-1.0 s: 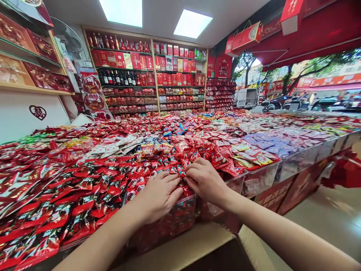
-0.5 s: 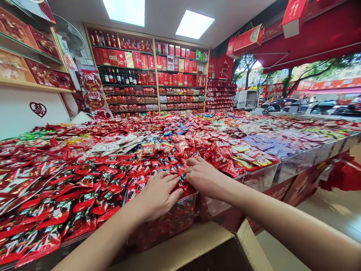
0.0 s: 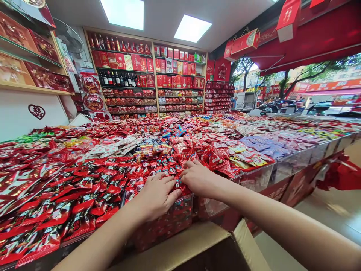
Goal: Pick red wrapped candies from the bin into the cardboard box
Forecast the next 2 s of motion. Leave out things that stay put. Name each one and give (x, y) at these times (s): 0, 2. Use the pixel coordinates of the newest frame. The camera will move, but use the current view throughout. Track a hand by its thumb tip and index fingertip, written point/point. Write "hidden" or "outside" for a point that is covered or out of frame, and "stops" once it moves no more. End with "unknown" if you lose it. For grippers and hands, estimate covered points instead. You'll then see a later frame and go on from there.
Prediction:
right hand: (185, 185)/(188, 186) (180, 267)/(182, 258)

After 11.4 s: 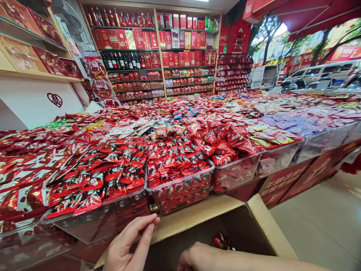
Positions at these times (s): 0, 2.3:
left hand: (154, 232)/(158, 219) (148, 152)/(149, 155)

